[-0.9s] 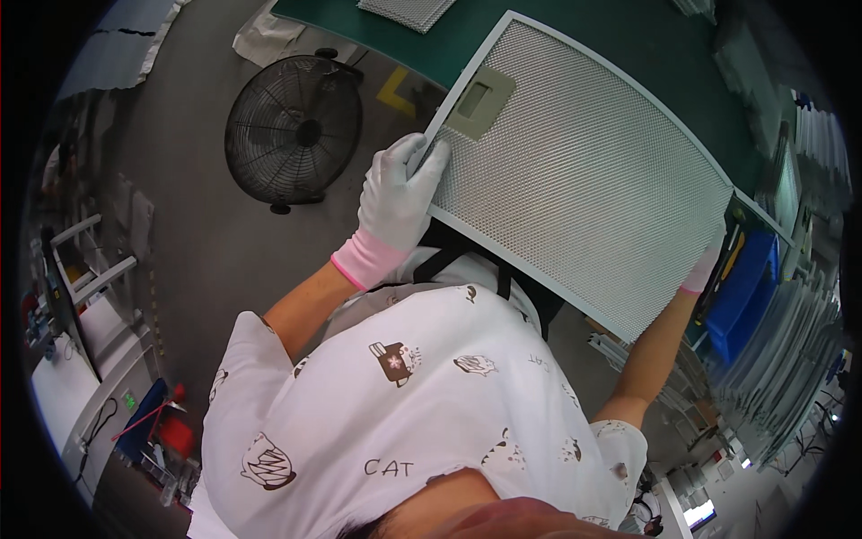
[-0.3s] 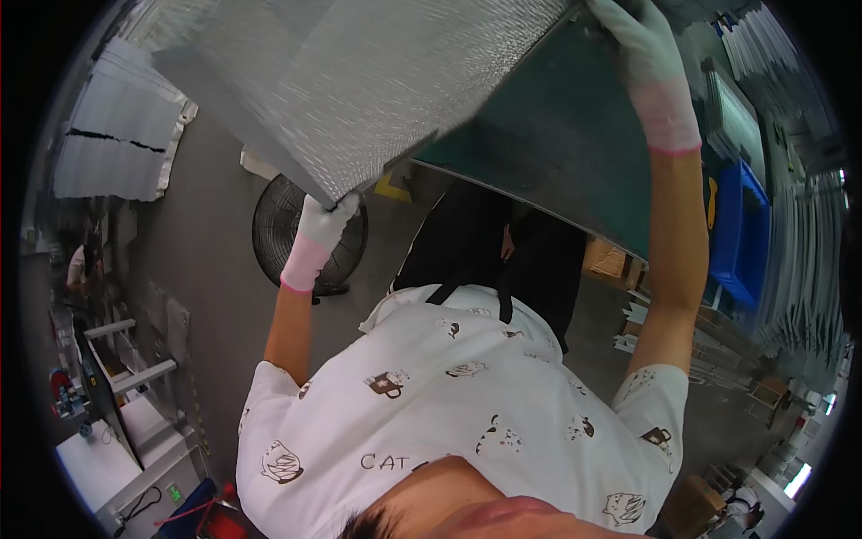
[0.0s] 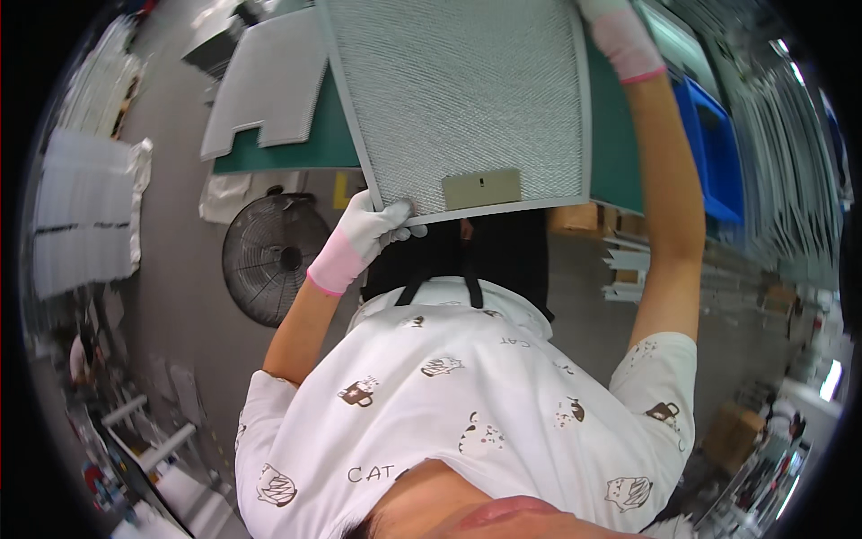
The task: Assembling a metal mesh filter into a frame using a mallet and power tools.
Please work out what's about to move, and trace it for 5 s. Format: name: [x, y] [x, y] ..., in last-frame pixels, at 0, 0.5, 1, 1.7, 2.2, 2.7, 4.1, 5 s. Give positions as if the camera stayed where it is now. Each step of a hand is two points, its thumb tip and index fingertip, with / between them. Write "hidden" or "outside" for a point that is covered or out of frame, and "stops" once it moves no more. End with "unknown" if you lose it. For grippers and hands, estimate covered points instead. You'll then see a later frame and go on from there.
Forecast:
silver metal mesh sheet: [461, 92] [491, 129] [481, 189] [499, 182] [496, 90] [492, 68] [562, 76] [504, 142]
folding aluminum frame strip: [586, 94] [581, 146] [579, 193] [582, 207] [630, 206] [626, 148] [596, 128] hidden
gray-green plastic latch handle: [481, 189] [481, 212] [500, 302] [499, 287] [487, 174] [484, 119] [562, 113] [507, 214]
left hand: [400, 205]/[408, 201] [398, 153]/[405, 171] [388, 100]/[395, 110] [525, 79]/[503, 70] outside [463, 85]/[470, 53] [545, 52]/[553, 13] [476, 183]/[492, 141]
right hand: outside [567, 65]/[566, 65] [554, 104]/[547, 100] [573, 103]/[560, 98] [635, 91]/[615, 92] [626, 53]/[636, 57] [676, 204]/[674, 182] [529, 209]/[511, 204]

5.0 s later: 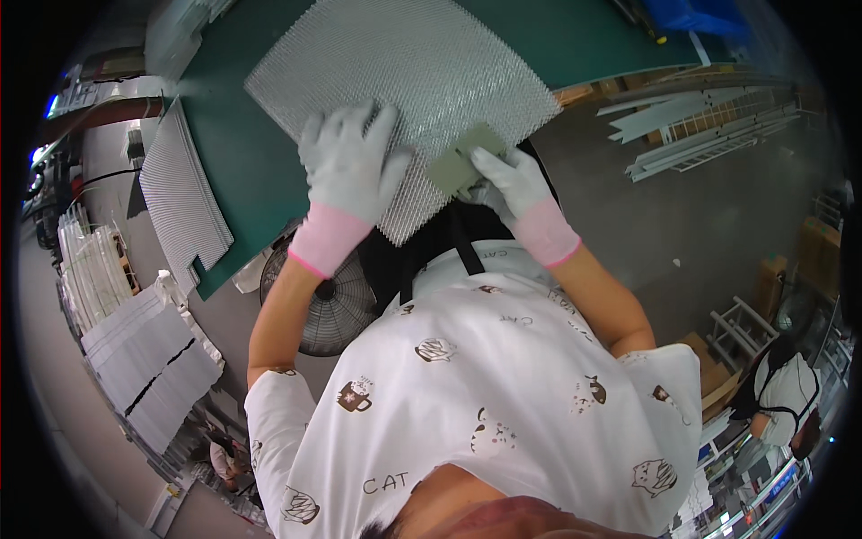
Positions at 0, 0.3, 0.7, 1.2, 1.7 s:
gray-green plastic latch handle: [465, 159] [451, 150] [504, 174] [487, 174] [478, 174]
left hand: [404, 157]/[388, 105] [405, 107]/[404, 61] [395, 113]/[383, 58] [413, 201]/[436, 191] [422, 190]/[426, 186]
right hand: [477, 149]/[462, 147] [463, 144]/[452, 144] [515, 168]/[506, 166] [498, 167]/[490, 167] [485, 167]/[480, 166]

